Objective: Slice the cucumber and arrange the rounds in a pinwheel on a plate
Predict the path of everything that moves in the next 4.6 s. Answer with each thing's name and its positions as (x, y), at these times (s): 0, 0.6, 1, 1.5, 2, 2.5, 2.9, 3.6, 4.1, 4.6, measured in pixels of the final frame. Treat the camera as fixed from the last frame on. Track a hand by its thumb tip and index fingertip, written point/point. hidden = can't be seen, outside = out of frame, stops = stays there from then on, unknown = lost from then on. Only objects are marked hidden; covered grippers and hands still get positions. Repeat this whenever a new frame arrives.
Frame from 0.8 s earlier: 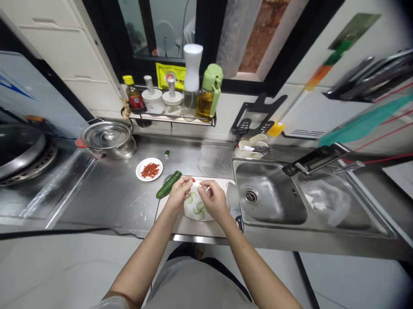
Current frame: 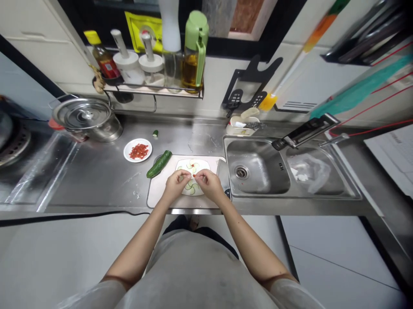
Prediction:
left hand: (190, 176)/(190, 175) (191, 184)/(191, 185) stops
right hand: (197, 177)/(196, 179) (196, 184)/(195, 186) (195, 186)/(195, 190) (195, 186)/(194, 189) (195, 186)/(195, 186) (198, 185)/(197, 183) (196, 185)/(195, 184) stops

